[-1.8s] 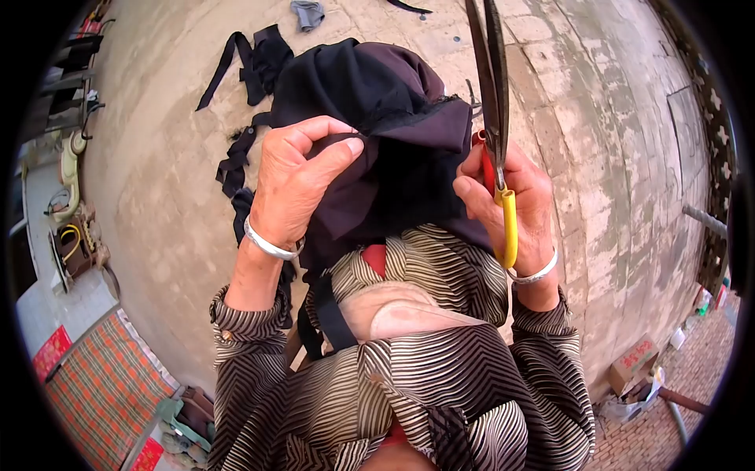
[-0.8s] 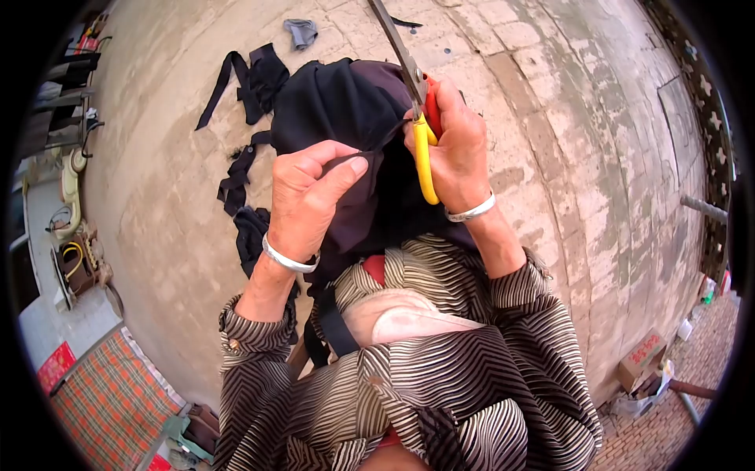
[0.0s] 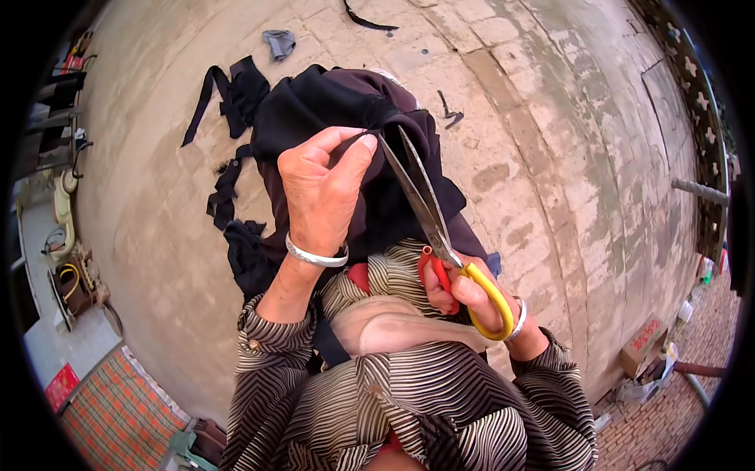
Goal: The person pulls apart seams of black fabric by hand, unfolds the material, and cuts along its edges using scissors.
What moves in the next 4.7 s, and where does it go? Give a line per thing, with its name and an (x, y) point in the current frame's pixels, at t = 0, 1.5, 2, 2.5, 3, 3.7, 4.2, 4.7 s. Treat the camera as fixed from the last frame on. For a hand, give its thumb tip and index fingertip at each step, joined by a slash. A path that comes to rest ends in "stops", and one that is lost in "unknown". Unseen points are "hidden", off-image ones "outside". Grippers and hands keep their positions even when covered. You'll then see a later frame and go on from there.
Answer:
scissors with red and yellow handles: (445, 250) (440, 251) (443, 240) (496, 242) (399, 113) (403, 91) (426, 105) (394, 118)
large piece of black fabric: (348, 130) (354, 124) (356, 129) (364, 134) (352, 125) (327, 123) (338, 120) (331, 127)
left hand: (372, 141)/(371, 137) (375, 145)/(372, 139) (384, 163)/(384, 155) (358, 146)/(360, 146) (350, 146)/(346, 146) (329, 147)/(328, 141) (349, 152)/(349, 138) (355, 164)/(359, 159)
right hand: (442, 290)/(437, 284) (427, 277)/(432, 279) (428, 270)/(448, 269) (466, 284)/(469, 274) (384, 135)/(392, 87) (384, 112)/(393, 72) (370, 138)/(397, 123) (370, 141)/(397, 120)

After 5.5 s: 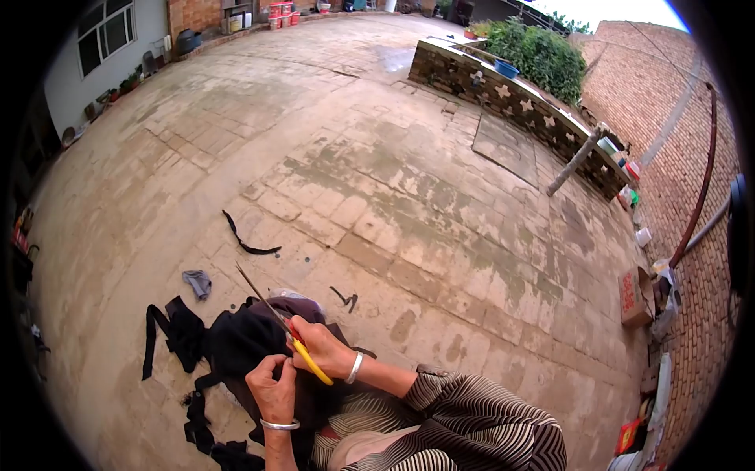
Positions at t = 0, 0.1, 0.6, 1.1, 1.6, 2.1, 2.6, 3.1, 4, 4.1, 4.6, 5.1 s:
scissors with red and yellow handles: (291, 333) (289, 337) (290, 344) (298, 339) (299, 334) (305, 335) (317, 323) (299, 342) (294, 343) (292, 343) (304, 332) (309, 328)
left hand: (288, 360)/(284, 361) (287, 361)/(285, 362) (289, 364)/(287, 365) (294, 366)/(290, 369) (290, 365)/(285, 368) (298, 360)/(289, 363) (302, 360)/(290, 356) (292, 358)/(289, 357) (298, 364)/(292, 371) (299, 365)/(292, 371) (296, 366)/(290, 372) (303, 366)/(293, 370)
right hand: (293, 354)/(295, 337) (292, 356)/(295, 337) (292, 363)/(293, 340) (296, 353)/(300, 332) (298, 357)/(301, 343) (303, 359)/(306, 340) (303, 358)/(306, 345) (296, 354)/(297, 333) (300, 354)/(298, 332) (300, 353)/(296, 332) (303, 358)/(304, 345) (307, 362)/(308, 349)

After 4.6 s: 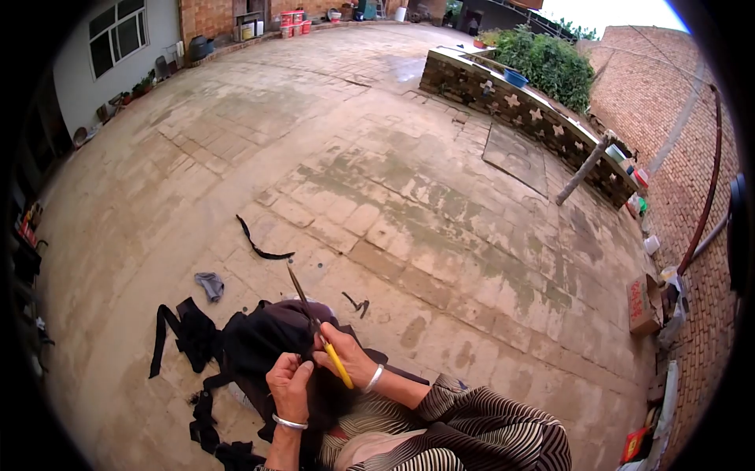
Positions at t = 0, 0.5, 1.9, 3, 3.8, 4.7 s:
scissors with red and yellow handles: (319, 331) (324, 327) (315, 345) (333, 326) (308, 310) (322, 332)
left hand: (310, 364)/(304, 369) (317, 364)/(307, 368) (313, 363)/(307, 371) (290, 357)/(284, 367) (289, 363)/(288, 367) (307, 360)/(301, 362)
right hand: (317, 356)/(319, 343) (320, 360)/(322, 348) (317, 358)/(316, 335) (310, 342)/(308, 326) (301, 332)/(296, 313) (313, 354)/(319, 341)

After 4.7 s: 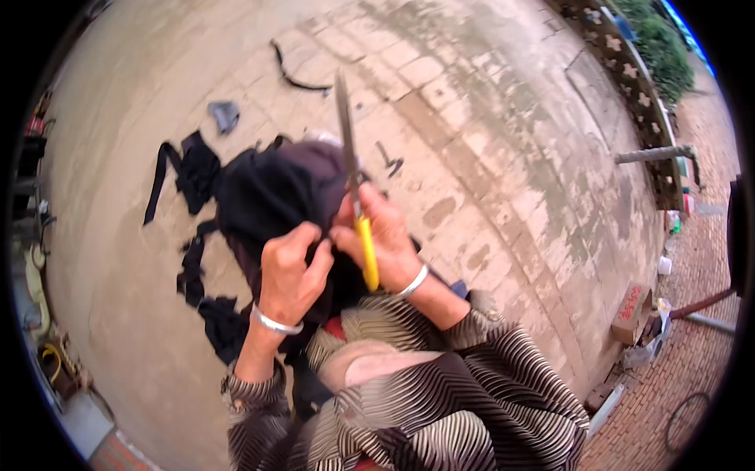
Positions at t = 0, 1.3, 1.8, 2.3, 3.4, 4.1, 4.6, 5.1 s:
scissors with red and yellow handles: (356, 200) (364, 203) (387, 168) (444, 207) (419, 248) stops
large piece of black fabric: (289, 212) (290, 220) (318, 213) (323, 225) (287, 218) (308, 211) (289, 225) (287, 220)
left hand: (324, 240)/(317, 242) (341, 267)/(329, 281) (308, 257)/(294, 277) (291, 254)/(291, 253) (304, 261)/(320, 261) (254, 257)/(264, 248) (228, 295)/(232, 286) (289, 266)/(275, 248)
right hand: (336, 232)/(349, 214) (361, 216)/(363, 195) (380, 183)/(386, 172) (437, 216)/(446, 220) (300, 195)/(302, 197) (375, 122)/(376, 105) (327, 219)/(308, 207) (312, 202)/(303, 195)

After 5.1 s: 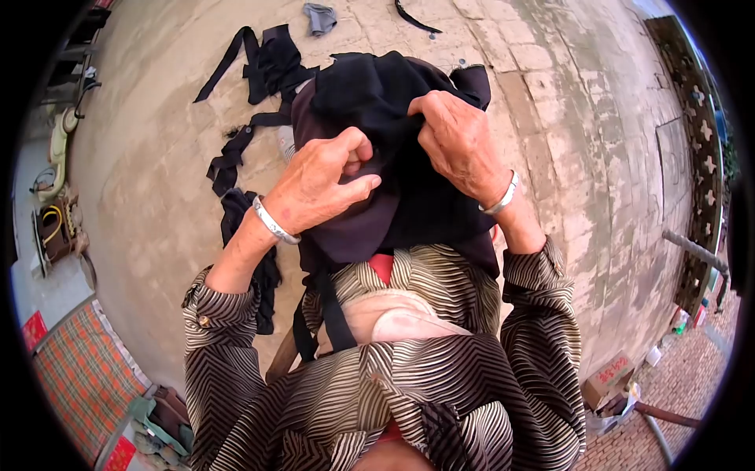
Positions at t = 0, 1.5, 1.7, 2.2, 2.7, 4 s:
left hand: (369, 182)/(361, 156) (167, 220)/(171, 234) (243, 192)/(240, 194) (364, 125)/(365, 99) (371, 115)/(356, 112) (278, 167)/(273, 157)
right hand: (422, 125)/(420, 114) (583, 70)/(580, 70) (528, 118)/(526, 116) (413, 117)/(416, 95) (416, 98)/(418, 93) (502, 74)/(498, 72)

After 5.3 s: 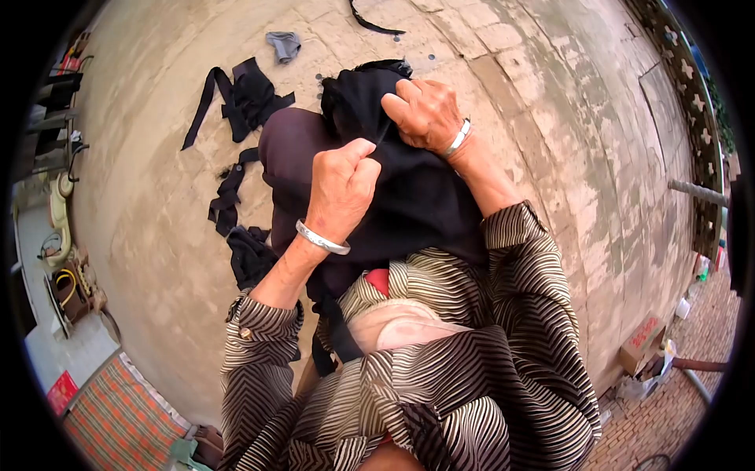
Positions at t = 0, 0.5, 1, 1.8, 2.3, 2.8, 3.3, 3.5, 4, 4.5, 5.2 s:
large piece of black fabric: (389, 159) (397, 159) (384, 142) (390, 186) (389, 192) (354, 185) (315, 147) (319, 139) (328, 137) (326, 142) (282, 158)
left hand: (367, 157)/(374, 152) (323, 201)/(330, 200) (313, 179)/(299, 192) (353, 164)/(333, 172) (347, 168)/(342, 165) (155, 248)/(165, 235) (111, 250)/(123, 240) (122, 226)/(133, 220) (135, 213)/(143, 210) (141, 213)/(146, 206) (164, 190)/(166, 187)
right hand: (395, 107)/(406, 111) (461, 62)/(461, 64) (481, 33)/(482, 32) (381, 145)/(379, 135) (388, 153)/(393, 142) (482, 60)/(484, 65) (502, 68)/(498, 70) (497, 83)/(489, 82) (497, 88)/(491, 84) (490, 86)/(483, 82) (449, 145)/(447, 128)

